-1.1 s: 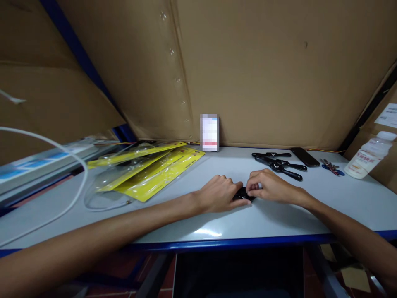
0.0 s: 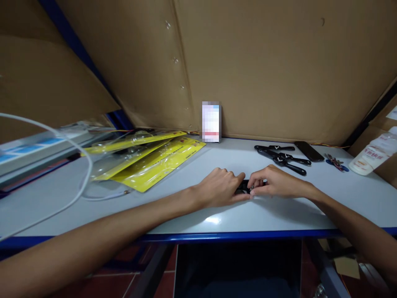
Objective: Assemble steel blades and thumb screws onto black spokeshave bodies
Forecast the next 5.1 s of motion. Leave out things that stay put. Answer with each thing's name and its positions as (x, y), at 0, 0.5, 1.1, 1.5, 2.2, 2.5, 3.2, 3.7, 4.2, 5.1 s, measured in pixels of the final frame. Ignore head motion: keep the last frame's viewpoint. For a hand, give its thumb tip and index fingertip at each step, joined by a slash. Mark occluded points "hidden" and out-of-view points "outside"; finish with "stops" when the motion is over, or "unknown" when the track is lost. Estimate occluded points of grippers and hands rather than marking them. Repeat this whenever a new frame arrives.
left hand: (252, 196)/(238, 183) (248, 194)/(242, 185) (249, 192)/(245, 184) (247, 192)/(243, 184) (246, 192)/(243, 185) (246, 192)/(244, 185) (247, 193)/(248, 181) (249, 198)/(248, 181) (242, 190)/(251, 183) (251, 196)/(247, 183)
right hand: (252, 192)/(252, 195) (255, 188)/(252, 189) (246, 188)/(255, 197) (247, 187)/(256, 196) (247, 185)/(258, 195) (249, 185)/(259, 193) (259, 189)/(264, 188) (258, 189)/(262, 187) (262, 188)/(264, 189) (258, 191)/(263, 190)

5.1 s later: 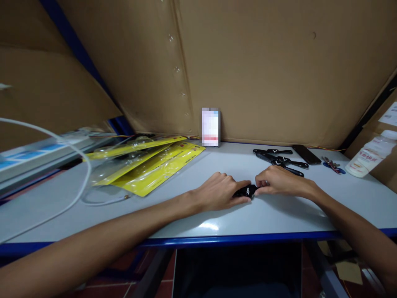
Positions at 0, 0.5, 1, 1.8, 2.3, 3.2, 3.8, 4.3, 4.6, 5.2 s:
right hand: (256, 194)/(262, 193) (254, 189)/(251, 190) (249, 193)/(247, 199) (245, 187)/(252, 194) (248, 188)/(253, 194) (246, 190)/(251, 192) (245, 189)/(254, 195) (246, 190)/(253, 196) (246, 190)/(253, 194) (254, 176)/(263, 183)

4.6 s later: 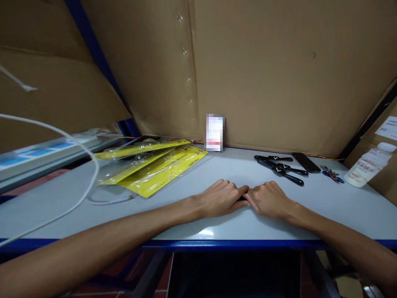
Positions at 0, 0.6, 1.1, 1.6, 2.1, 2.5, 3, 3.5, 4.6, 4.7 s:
black spokeshave body: (244, 197) (251, 195) (242, 168) (243, 168) (242, 168) (243, 168) (240, 169) (240, 169) (247, 166) (248, 167)
black spokeshave body: (274, 159) (274, 159) (273, 159) (276, 157) (277, 150) (249, 184) (249, 191) (248, 188) (255, 185) (257, 185)
left hand: (247, 203)/(243, 194) (249, 201)/(244, 191) (238, 179)/(240, 167) (241, 183)/(244, 169) (228, 169)/(238, 163) (237, 171)/(243, 171) (249, 191)/(243, 195) (249, 188)/(241, 193) (244, 180)/(244, 169) (251, 190)/(255, 177)
right hand: (247, 195)/(253, 200) (255, 182)/(264, 189) (286, 164)/(282, 159) (285, 163)/(284, 162) (284, 156)/(287, 158) (261, 187)/(265, 186) (258, 195)/(263, 196) (257, 190)/(261, 192) (260, 169)/(257, 166) (259, 172)/(256, 171)

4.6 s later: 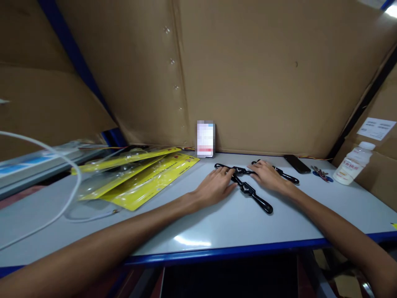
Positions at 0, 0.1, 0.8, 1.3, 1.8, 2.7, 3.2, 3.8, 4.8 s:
black spokeshave body: (239, 171) (240, 171) (267, 174) (258, 170) stops
black spokeshave body: (247, 189) (248, 189) (247, 182) (241, 186) (236, 189) (237, 185) (235, 185) stops
left hand: (237, 184)/(237, 174) (244, 194)/(248, 181) (240, 185)/(249, 178) (240, 185)/(235, 188) (232, 188)/(227, 195) (235, 188)/(238, 189) (234, 183)/(233, 187) (233, 182)/(233, 185) (228, 185)/(238, 187)
right hand: (253, 173)/(249, 170) (252, 176)/(249, 174) (271, 174)/(277, 170) (249, 192)/(253, 193) (241, 192)/(252, 196) (245, 185)/(250, 183) stops

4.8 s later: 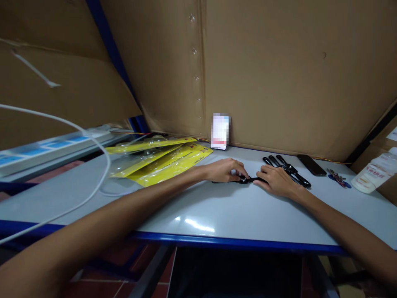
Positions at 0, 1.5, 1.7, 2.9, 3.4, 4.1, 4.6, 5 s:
left hand: (240, 179)/(249, 182) (247, 176)/(245, 181) (248, 176)/(245, 182) (250, 173)/(248, 179) (249, 173)/(248, 178) (243, 172)/(245, 174) (243, 166)/(244, 170) (248, 173)/(253, 173)

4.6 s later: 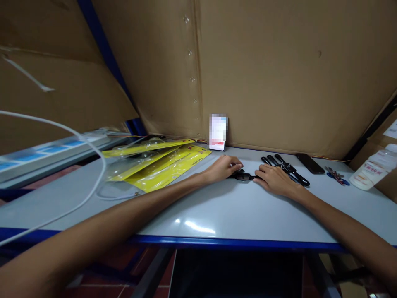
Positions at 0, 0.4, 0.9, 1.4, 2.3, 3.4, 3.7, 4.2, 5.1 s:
black spokeshave body: (273, 166) (273, 166) (273, 166) (273, 166) (276, 169) (271, 160) (256, 182) (256, 187) (253, 186)
black spokeshave body: (244, 176) (245, 177) (246, 176) (244, 175) (245, 176) (242, 168) stops
flat steel blade: (244, 180) (243, 174) (240, 167) (238, 159) hidden (229, 163) stops
left hand: (241, 167)/(242, 170) (246, 173)/(251, 173) (244, 177)/(242, 179) (236, 157)/(235, 161) (245, 175)/(249, 170) (234, 151)/(237, 143) (253, 178)/(252, 177) (252, 189)/(248, 187) (246, 185)/(248, 187)
right hand: (254, 179)/(259, 179) (255, 179)/(258, 178) (255, 179)/(259, 178) (255, 178)/(259, 178) (269, 164)/(272, 168) (276, 170)/(282, 173) (263, 186)/(272, 186) (260, 192)/(271, 191) (257, 191)/(262, 195)

